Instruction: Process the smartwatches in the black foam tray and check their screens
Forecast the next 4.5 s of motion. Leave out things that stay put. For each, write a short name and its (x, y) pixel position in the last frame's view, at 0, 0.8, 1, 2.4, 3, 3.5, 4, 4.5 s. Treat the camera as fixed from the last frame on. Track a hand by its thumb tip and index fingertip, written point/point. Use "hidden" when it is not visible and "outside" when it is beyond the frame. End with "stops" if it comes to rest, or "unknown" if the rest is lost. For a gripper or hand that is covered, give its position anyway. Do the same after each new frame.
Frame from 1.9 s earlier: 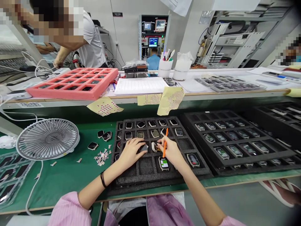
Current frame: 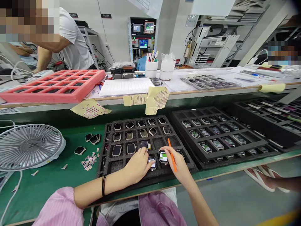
orange stick tool: (172, 154) (164, 143) (161, 142) (158, 145) stops
silver smartwatch: (152, 163) (142, 143) (139, 141) (137, 143) (137, 142) (137, 141) (137, 143) (137, 144)
silver smartwatch: (163, 156) (154, 142) (150, 141) (148, 144) (147, 145) (147, 143) (147, 144) (147, 145)
left hand: (153, 161)/(148, 160) (144, 150)/(146, 138) (141, 144)/(142, 136) (136, 139)/(141, 139) (137, 142)/(140, 137) (139, 145)/(139, 137) (137, 142)/(140, 138) (136, 140)/(140, 138)
right hand: (165, 151)/(160, 151) (153, 145)/(154, 137) (150, 144)/(151, 136) (148, 144)/(148, 140) (150, 143)/(148, 140) (147, 147)/(148, 138) (147, 145)/(148, 139) (148, 144)/(147, 140)

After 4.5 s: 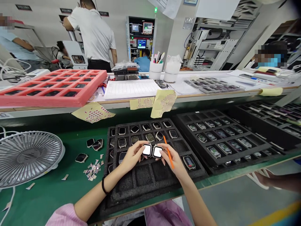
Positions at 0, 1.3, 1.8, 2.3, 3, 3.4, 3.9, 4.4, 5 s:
orange stick tool: (168, 152) (169, 152) (169, 151) (169, 150) (168, 150) (169, 150) (168, 150) (166, 151) (165, 160)
silver smartwatch: (147, 150) (144, 151) (146, 149) (147, 146) (144, 147) (147, 148) (146, 148) (150, 154) (152, 161)
silver smartwatch: (158, 152) (161, 154) (161, 152) (161, 150) (160, 151) (160, 151) (159, 151) (158, 154) (156, 160)
left hand: (146, 146)/(149, 143) (148, 148)/(146, 146) (150, 152)/(148, 143) (147, 148)/(147, 139) (149, 150)/(147, 140) (151, 156)/(149, 141) (150, 154)/(149, 141) (152, 160)/(153, 148) (151, 164)/(156, 151)
right hand: (160, 151)/(157, 146) (159, 152)/(159, 149) (157, 155)/(159, 147) (160, 149)/(160, 145) (157, 156)/(159, 146) (159, 151)/(159, 146) (159, 150)/(158, 145) (158, 150)/(155, 147) (155, 159)/(150, 150)

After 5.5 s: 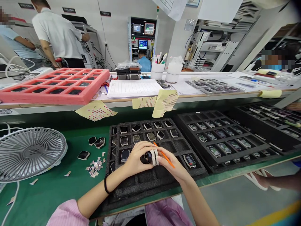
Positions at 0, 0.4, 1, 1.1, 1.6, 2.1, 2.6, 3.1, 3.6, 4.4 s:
orange stick tool: (165, 156) (163, 156) (186, 173) (186, 173) (187, 175) (184, 177) (182, 176) (173, 158) (169, 158) (187, 151)
silver smartwatch: (157, 157) (157, 156) (157, 156) (157, 156) (157, 157) (157, 157) (157, 157) (158, 156) (157, 156) (175, 152)
right hand: (157, 158)/(152, 149) (153, 161)/(151, 149) (185, 163)/(168, 166) (185, 163)/(168, 168) (183, 163)/(167, 169) (182, 165)/(164, 172) (179, 164)/(163, 170) (161, 159)/(166, 162) (157, 158)/(169, 162) (175, 147)/(183, 156)

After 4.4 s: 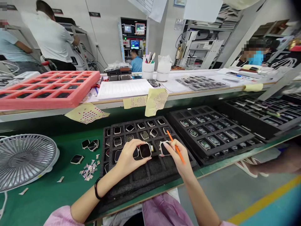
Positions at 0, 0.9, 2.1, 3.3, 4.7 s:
orange stick tool: (176, 147) (186, 141) (194, 152) (163, 137) (132, 137)
silver smartwatch: (145, 151) (162, 145) (162, 144) hidden hidden
silver smartwatch: (165, 148) (172, 142) stops
silver smartwatch: (181, 155) (181, 155) (183, 155) (151, 141) (99, 138)
left hand: (148, 156)/(146, 145) (165, 148)/(164, 143) (184, 164)/(182, 152) (153, 147)/(153, 136) (109, 148)/(99, 126)
right hand: (165, 144)/(173, 152) (176, 138)/(183, 144) (185, 158)/(191, 156) (153, 141)/(163, 141) (128, 144)/(127, 143)

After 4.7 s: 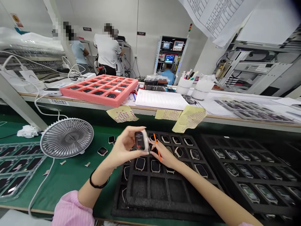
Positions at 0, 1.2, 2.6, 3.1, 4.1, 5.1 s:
silver smartwatch: (142, 141) (149, 139) (151, 139) (151, 141) (149, 138) (147, 137)
left hand: (148, 153)/(144, 130) (150, 134)/(154, 133) (151, 136)/(154, 133) (151, 135)/(154, 135) (152, 138)/(153, 132) (150, 136)/(151, 131)

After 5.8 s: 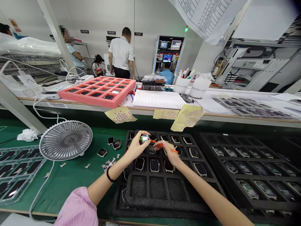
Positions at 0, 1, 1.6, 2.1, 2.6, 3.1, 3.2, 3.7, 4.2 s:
orange stick tool: (164, 146) (172, 144) (173, 144) (175, 143) (173, 144) (164, 163) (162, 173) (84, 165) (84, 173)
silver smartwatch: (144, 139) (148, 142) (150, 142) (151, 142) (139, 165) (141, 188) stops
left hand: (150, 140)/(149, 136) (157, 146)/(154, 136) (155, 148)/(154, 133) (155, 144)/(155, 134) (145, 168)/(148, 154) (142, 186)/(148, 169) (145, 182)/(148, 171) (80, 173)/(78, 182) (136, 146)/(140, 144)
right hand: (163, 141)/(156, 147) (173, 138)/(165, 144) (172, 139)/(164, 144) (174, 137)/(166, 142) (170, 138)/(162, 141) (157, 157)/(156, 161) (152, 168)/(152, 172) (153, 168)/(147, 158) (150, 175)/(141, 164)

